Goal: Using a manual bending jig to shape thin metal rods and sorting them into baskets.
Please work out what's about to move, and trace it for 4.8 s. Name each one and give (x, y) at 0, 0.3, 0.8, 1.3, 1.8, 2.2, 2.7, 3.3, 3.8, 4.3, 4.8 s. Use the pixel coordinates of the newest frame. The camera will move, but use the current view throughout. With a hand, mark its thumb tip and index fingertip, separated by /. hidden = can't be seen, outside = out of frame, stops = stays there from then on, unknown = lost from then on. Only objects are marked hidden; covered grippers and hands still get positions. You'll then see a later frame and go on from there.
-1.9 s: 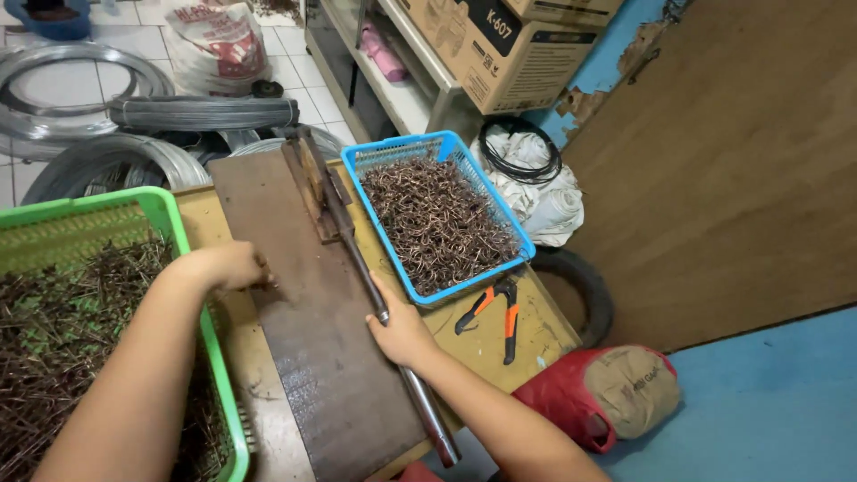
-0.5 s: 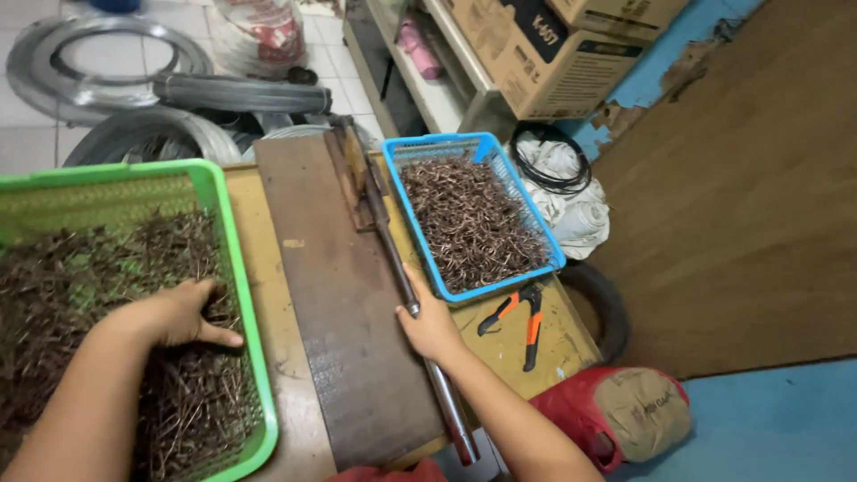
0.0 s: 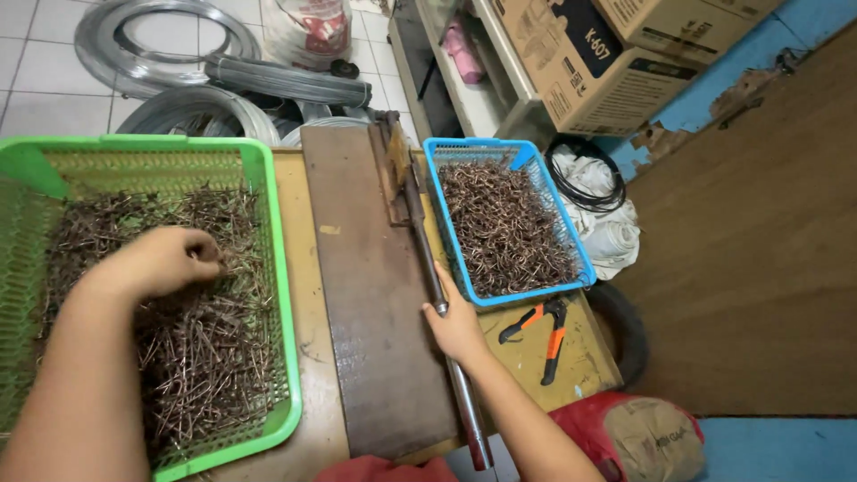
small bunch of thin copper-colored rods: (222, 261) (209, 216) (216, 220) (203, 208) (197, 195) (208, 210) (205, 209) (177, 207) (151, 205) (207, 203) (323, 223)
left hand: (218, 273)/(217, 269) (211, 237)/(204, 219) (219, 209)/(219, 197) (191, 192)/(188, 189) (184, 184)/(186, 171) (222, 219)/(170, 180) (207, 215)/(177, 169) (236, 279)/(194, 268) (145, 212)/(146, 197) (209, 205)/(184, 149) (327, 221)/(326, 206)

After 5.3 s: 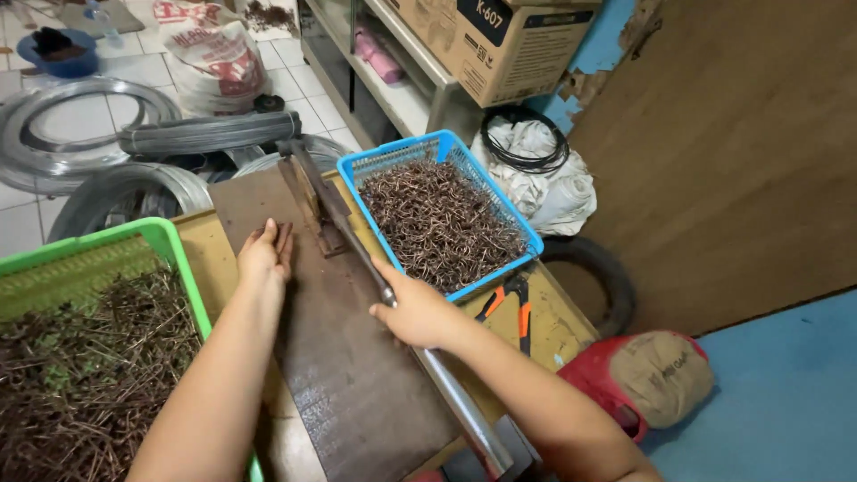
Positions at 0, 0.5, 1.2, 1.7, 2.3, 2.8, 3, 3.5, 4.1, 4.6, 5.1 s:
long steel lever of the bending jig: (379, 284) (374, 287) (375, 294) (374, 294) (373, 296) (373, 297) (375, 297) (375, 296) (377, 295) (379, 302) (379, 307)
small bunch of thin copper-colored rods: (281, 236) (310, 220) (334, 204) (334, 204) (333, 202) (333, 201) (331, 201) (331, 201) hidden hidden (315, 214)
left hand: (271, 216)/(262, 222) (300, 212)/(294, 219) (311, 210)/(305, 216) (310, 207)/(305, 213) (311, 206)/(304, 214) (311, 206)/(307, 216) (306, 207)/(279, 226) (430, 262)/(423, 211) (438, 270)/(430, 217) (358, 222)/(340, 206) (307, 214)/(300, 212)
right hand: (370, 319)/(368, 266) (367, 323)/(368, 266) (371, 330)/(370, 274) (370, 328)/(370, 273) (371, 329)/(369, 275) (369, 330)/(368, 276) (371, 328)/(374, 274) (375, 324)/(374, 295) (385, 329)/(384, 300) (384, 326)/(390, 317) (368, 334)/(384, 291)

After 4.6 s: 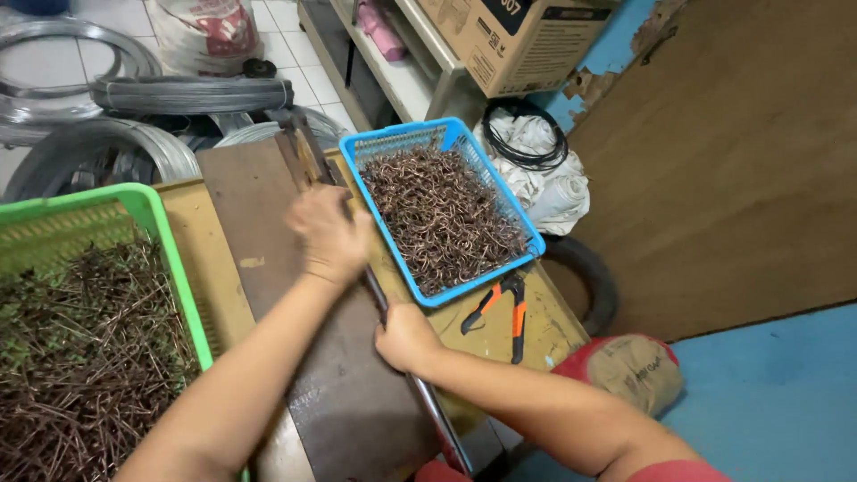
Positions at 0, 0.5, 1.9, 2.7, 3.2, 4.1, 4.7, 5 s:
small bunch of thin copper-colored rods: hidden (316, 198) (274, 230) hidden hidden hidden hidden hidden
small bunch of thin copper-colored rods: hidden hidden hidden hidden hidden hidden (114, 292) (84, 306)
left hand: (364, 213)/(348, 193) (307, 197)/(300, 194) (253, 224)/(253, 223) (238, 184)/(213, 150) (153, 303)/(94, 290) (77, 305)/(95, 300) (106, 277)/(115, 283) (37, 263)/(50, 289)
right hand: (383, 324)/(389, 314) (369, 333)/(388, 287) (381, 324)/(395, 277) (381, 317)/(391, 278) (377, 317)/(386, 278) (381, 316)/(388, 282) stops

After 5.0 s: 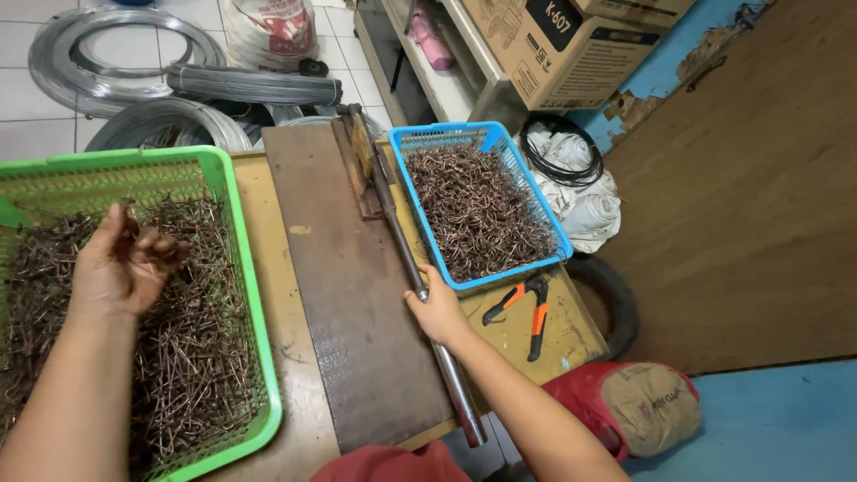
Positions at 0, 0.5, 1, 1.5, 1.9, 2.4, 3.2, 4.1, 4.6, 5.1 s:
long steel lever of the bending jig: (414, 276) (414, 277) (417, 277) (415, 278) (417, 281) (413, 256) stops
small bunch of thin copper-colored rods: (150, 246) (162, 225) (163, 235) (183, 214) (255, 189) (336, 173) (349, 170) (347, 172) (361, 169) (377, 162)
left hand: (118, 202)/(125, 227) (160, 225)/(159, 202) (152, 223)/(146, 200) (190, 209)/(175, 197) (267, 186)/(254, 181) (325, 169)/(311, 171) (347, 162)/(336, 167) (331, 174)/(335, 170) (338, 177)/(344, 172) (359, 159)/(348, 130)
right hand: (406, 292)/(415, 268) (407, 293)/(414, 271) (408, 293)/(416, 273) (408, 295)/(414, 252) (405, 301)/(413, 252) (401, 283)/(409, 235) stops

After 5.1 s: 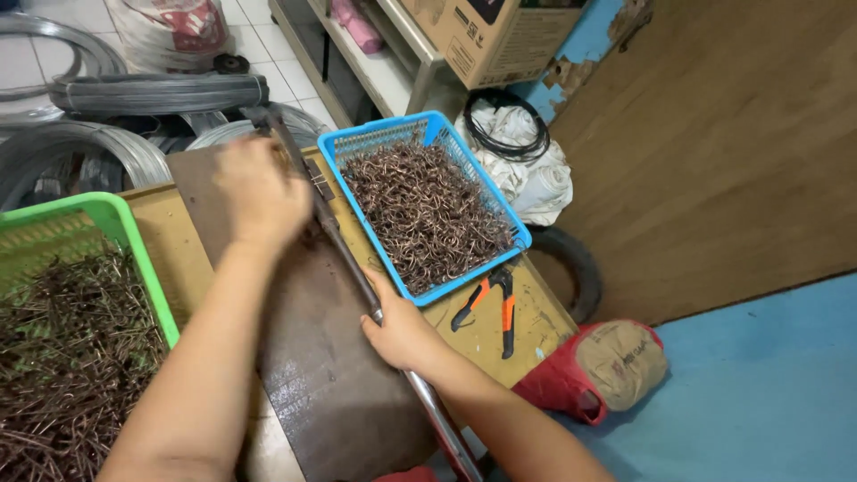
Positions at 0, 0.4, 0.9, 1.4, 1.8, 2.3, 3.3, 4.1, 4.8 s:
small bunch of thin copper-colored rods: (317, 181) (317, 181) hidden hidden hidden hidden (278, 197) (281, 203) (286, 203)
left hand: (291, 180)/(272, 149) (418, 248)/(418, 205) (419, 250)/(425, 202) (418, 254)/(425, 204) (417, 253)/(423, 201) (406, 238)/(402, 195) (270, 196)/(272, 191) (277, 203)/(271, 187) (275, 206)/(277, 190)
right hand: (363, 325)/(363, 269) (362, 321)/(371, 292) (373, 331)/(377, 271) (373, 328)/(371, 280) (376, 322)/(375, 279) (372, 322)/(377, 289) (362, 333)/(354, 271) stops

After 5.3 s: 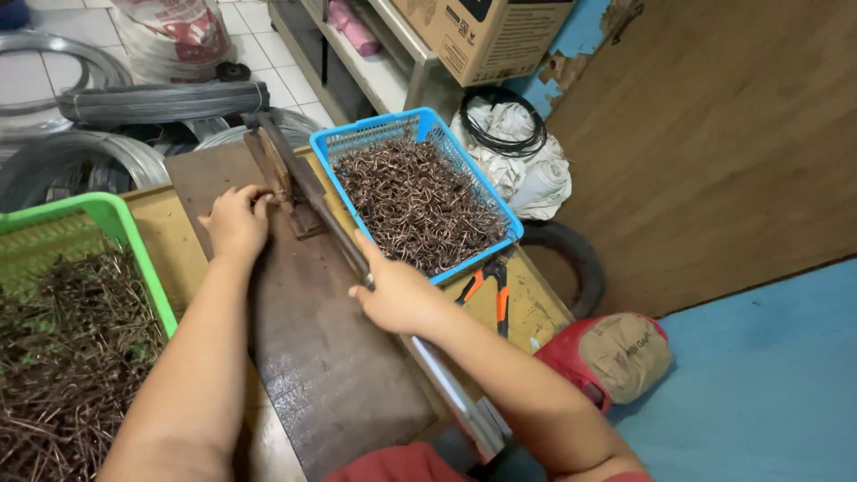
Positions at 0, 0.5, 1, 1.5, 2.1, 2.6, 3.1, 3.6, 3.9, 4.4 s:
long steel lever of the bending jig: (359, 265) (364, 285) (366, 292) (367, 289) (367, 293) (367, 291) (366, 291) (364, 291) (365, 290) (361, 284)
small bunch of thin copper-colored rods: (274, 199) (266, 232) (215, 272) hidden hidden hidden hidden hidden hidden hidden
small bunch of thin copper-colored rods: hidden hidden hidden hidden hidden hidden (90, 311) (96, 302) (95, 332) (133, 290)
left hand: (269, 196)/(269, 192) (252, 227)/(252, 223) (197, 279)/(192, 284) (211, 222)/(173, 167) (153, 316)/(101, 312) (138, 384)/(140, 359) (119, 324)/(95, 288) (75, 304)/(86, 284) (80, 326)/(82, 314) (134, 290)/(136, 282)
right hand: (350, 300)/(354, 236) (355, 325)/(361, 260) (363, 314)/(371, 272) (367, 313)/(371, 273) (367, 315)/(357, 259) stops

